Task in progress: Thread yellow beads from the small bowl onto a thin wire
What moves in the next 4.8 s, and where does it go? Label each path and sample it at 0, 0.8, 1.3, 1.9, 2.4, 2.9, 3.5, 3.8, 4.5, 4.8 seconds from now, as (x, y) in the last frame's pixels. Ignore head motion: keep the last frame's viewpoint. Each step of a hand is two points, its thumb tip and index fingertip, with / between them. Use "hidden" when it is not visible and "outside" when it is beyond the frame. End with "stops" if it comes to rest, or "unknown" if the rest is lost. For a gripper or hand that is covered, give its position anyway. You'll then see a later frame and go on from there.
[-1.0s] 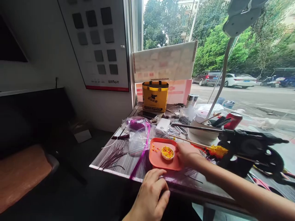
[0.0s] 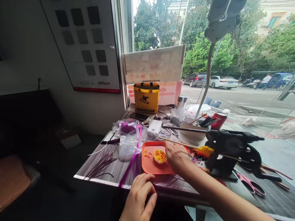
thin wire: hidden hidden outside outside outside outside outside outside (148, 219) (149, 218)
small yellow bead: hidden hidden (148, 197) outside outside outside outside outside (151, 210) (152, 206)
left hand: (154, 194)/(155, 200) (135, 195)/(135, 207) outside (144, 219)/outside outside outside outside outside outside outside

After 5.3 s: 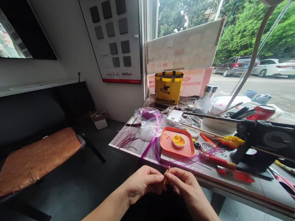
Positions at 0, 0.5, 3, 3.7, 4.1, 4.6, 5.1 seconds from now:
thin wire: (165, 180) (166, 177) (164, 173) (166, 177) (167, 173) (166, 174) (165, 178)
small yellow bead: (169, 168) (169, 167) hidden (170, 167) (170, 167) (169, 170) (168, 175)
left hand: (168, 179)/(168, 186) (170, 180)/(169, 185) (163, 174)/(158, 176) (168, 176)/(164, 182) (169, 181)/(166, 183) (166, 182)/(165, 181) (160, 186)/(163, 185)

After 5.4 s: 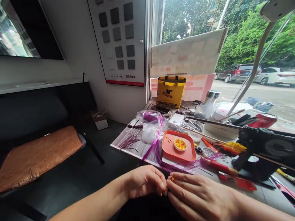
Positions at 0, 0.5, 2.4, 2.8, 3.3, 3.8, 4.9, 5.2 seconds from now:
thin wire: (168, 183) hidden hidden hidden (162, 166) (163, 165) hidden hidden
left hand: (163, 190)/(167, 189) (163, 194)/(167, 195) (169, 161)/(165, 163) (165, 170)/(163, 168) (168, 168)/(166, 175) (165, 168)/(164, 175) (164, 170)/(161, 168) (164, 170)/(161, 169)
right hand: (180, 208)/(167, 199) (181, 213)/(167, 205) (167, 169)/(163, 162) (174, 184)/(164, 175) (164, 162)/(164, 169) (165, 160)/(166, 166) (172, 183)/(163, 176) (173, 183)/(163, 175)

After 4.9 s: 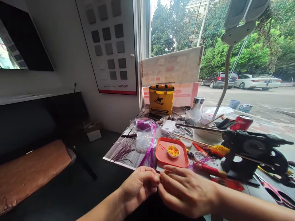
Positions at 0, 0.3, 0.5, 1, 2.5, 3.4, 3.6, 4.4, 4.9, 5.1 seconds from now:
thin wire: hidden hidden hidden hidden (154, 175) hidden hidden (160, 171) hidden hidden
left hand: (158, 181)/(155, 179) (158, 182)/(155, 180) (163, 183)/(161, 188) (158, 184)/(163, 190) (157, 185)/(163, 191) (153, 189)/(165, 195) (158, 188)/(163, 194) (159, 189)/(165, 196) (164, 190)/(162, 196) (156, 187)/(161, 197)
right hand: (166, 195)/(158, 188) (166, 195)/(157, 187) (163, 179)/(162, 187) (160, 173)/(159, 177) (156, 172)/(159, 178) (155, 171)/(157, 176) (162, 178)/(160, 181) (160, 177)/(159, 179) (166, 188)/(164, 195) (157, 180)/(159, 185)

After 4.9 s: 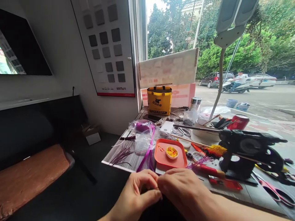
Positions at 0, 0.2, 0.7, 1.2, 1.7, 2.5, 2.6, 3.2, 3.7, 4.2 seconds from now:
thin wire: hidden hidden hidden (157, 187) (157, 195) (157, 200) (157, 199) (157, 201) (157, 204) (155, 195)
small yellow bead: hidden hidden hidden hidden (160, 194) (158, 204) (158, 204) (157, 206) (157, 205) (158, 196)
left hand: (162, 193)/(160, 199) (154, 190)/(160, 200) (152, 190)/(160, 194) (152, 191)/(158, 197) (152, 196)/(154, 195) (156, 204)/(156, 207) (156, 204)/(156, 208) (154, 204)/(154, 211) (154, 206)/(154, 213) (157, 196)/(154, 203)
right hand: (163, 191)/(162, 198) (154, 183)/(158, 188) (161, 190)/(160, 192) (161, 188)/(158, 195) (162, 194)/(160, 196) (159, 205)/(160, 211) (159, 205)/(161, 212) (160, 206)/(159, 214) (161, 206)/(160, 215) (164, 199)/(160, 203)

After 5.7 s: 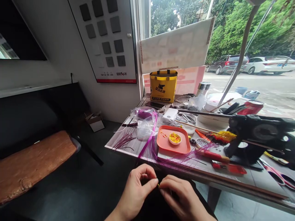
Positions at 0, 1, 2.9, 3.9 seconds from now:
small yellow bead: (159, 185) hidden (154, 194) (154, 192)
left hand: (158, 179)/(155, 182) (160, 182)/(154, 191) (157, 203)/(157, 212) (151, 190)/(147, 207)
right hand: (163, 190)/(160, 196) (161, 187)/(158, 194) (154, 201)/(152, 211) (153, 193)/(156, 205)

